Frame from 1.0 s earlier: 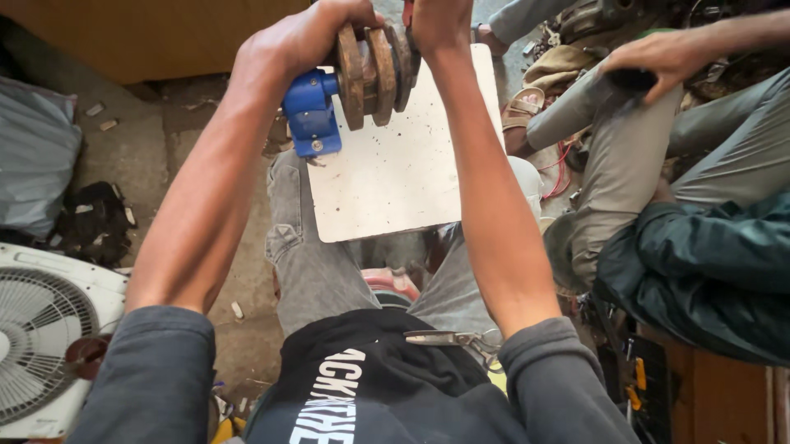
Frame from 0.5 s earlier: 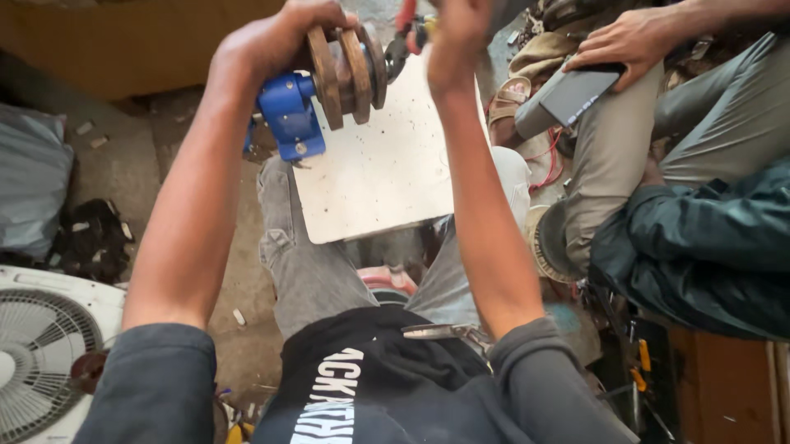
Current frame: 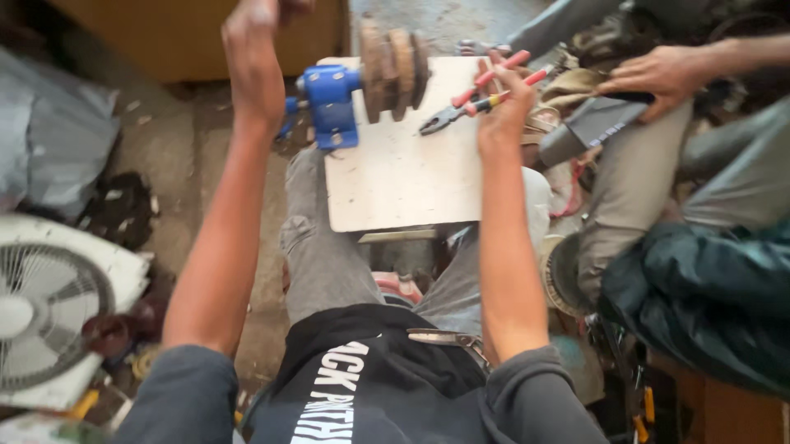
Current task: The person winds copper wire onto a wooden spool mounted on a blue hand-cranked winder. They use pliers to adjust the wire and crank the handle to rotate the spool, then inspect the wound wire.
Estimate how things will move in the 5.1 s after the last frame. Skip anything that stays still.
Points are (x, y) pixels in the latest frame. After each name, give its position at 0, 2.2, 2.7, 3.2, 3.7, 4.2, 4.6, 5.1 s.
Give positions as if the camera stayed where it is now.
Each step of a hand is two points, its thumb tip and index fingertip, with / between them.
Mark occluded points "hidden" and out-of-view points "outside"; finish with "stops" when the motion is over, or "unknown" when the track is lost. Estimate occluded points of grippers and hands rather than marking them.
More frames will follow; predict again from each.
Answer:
red-handled pliers: (475, 101) hidden hidden hidden (484, 115) stops
thin copper wire: hidden hidden hidden hidden hidden (397, 284) (423, 244) (438, 92)
right hand: (504, 65)/(502, 60) (417, 262)/(408, 243) (359, 235)/(351, 214) (381, 272)/(377, 259) (389, 289)/(386, 273) (406, 275)/(404, 256) (451, 235)/(450, 225) (443, 43)/(445, 32)

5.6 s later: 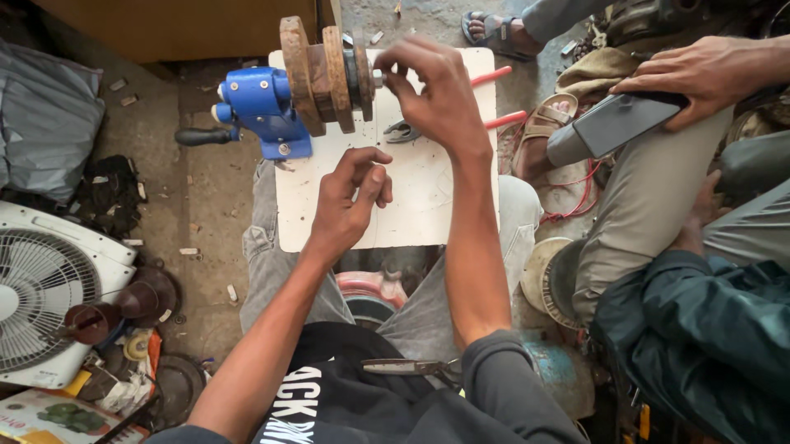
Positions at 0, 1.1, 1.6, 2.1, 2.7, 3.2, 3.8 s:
left hand: (381, 172)/(385, 161) (380, 151)/(386, 140) (377, 151)/(382, 138) (376, 156)/(384, 138) (376, 153)/(384, 146) stops
right hand: (384, 75)/(382, 62) (374, 107)/(380, 97) (370, 114)/(372, 103) (371, 105)/(372, 86) (370, 103)/(371, 98) (374, 94)/(372, 94) (380, 85)/(384, 79)

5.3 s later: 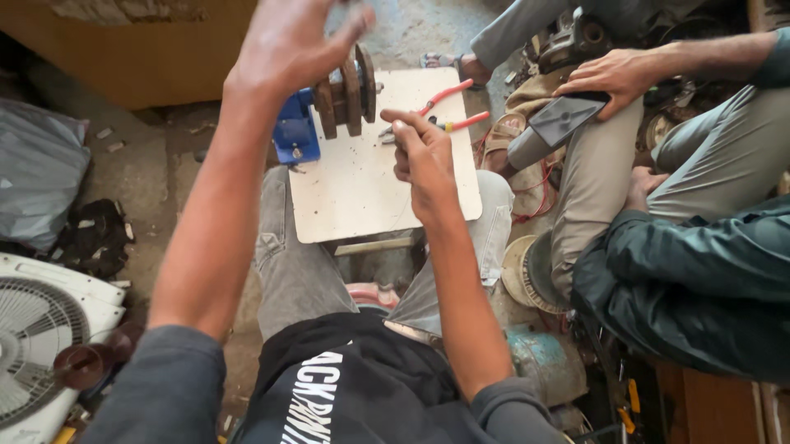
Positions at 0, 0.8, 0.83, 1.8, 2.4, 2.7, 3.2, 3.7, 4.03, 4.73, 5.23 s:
blue winder crank with black grip: (228, 154) (228, 154) (228, 154) (228, 154) (228, 154) (228, 154) (249, 173) (245, 188) (232, 191) (185, 65) (234, 120)
left hand: (378, 28)/(363, 14) (353, 52)/(371, 56) (353, 53)/(371, 55) (360, 87)/(362, 61) (353, 79)/(365, 54) (310, 40)/(324, 36) (242, 189)/(229, 180) (243, 202)/(226, 193) (222, 185)/(215, 176) (161, 68)/(152, 57) (227, 132)/(216, 108)
right hand: (397, 128)/(382, 118) (372, 108)/(367, 79) (370, 108)/(366, 79) (360, 129)/(362, 102) (370, 147)/(365, 115) (369, 148)/(363, 120) (369, 150)/(369, 124) (369, 170)/(369, 140) (372, 171)/(371, 148) (371, 162)/(368, 160) (368, 163)/(364, 162)

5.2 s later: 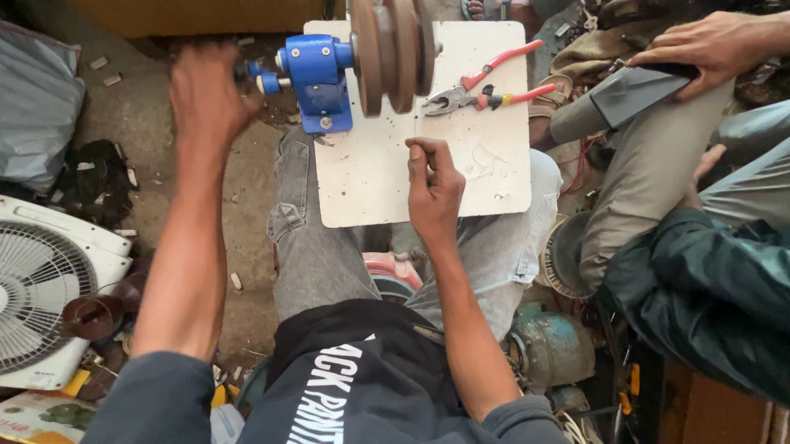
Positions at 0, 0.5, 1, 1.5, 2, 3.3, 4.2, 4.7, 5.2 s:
wooden spool: (391, 52) (389, 47) (390, 44) (384, 44) (386, 45) (387, 44) (390, 34) (388, 43) hidden
blue winder crank with black grip: (252, 72) (230, 142) (232, 1) (265, 171) outside (240, 28) (237, 16) (236, 158) hidden
left hand: (248, 91)/(235, 61) (217, 124)/(207, 140) (202, 20)/(189, 2) (256, 173)/(248, 163) outside (222, 43)/(212, 6) (215, 31)/(199, 14) (220, 144)/(211, 136) unknown

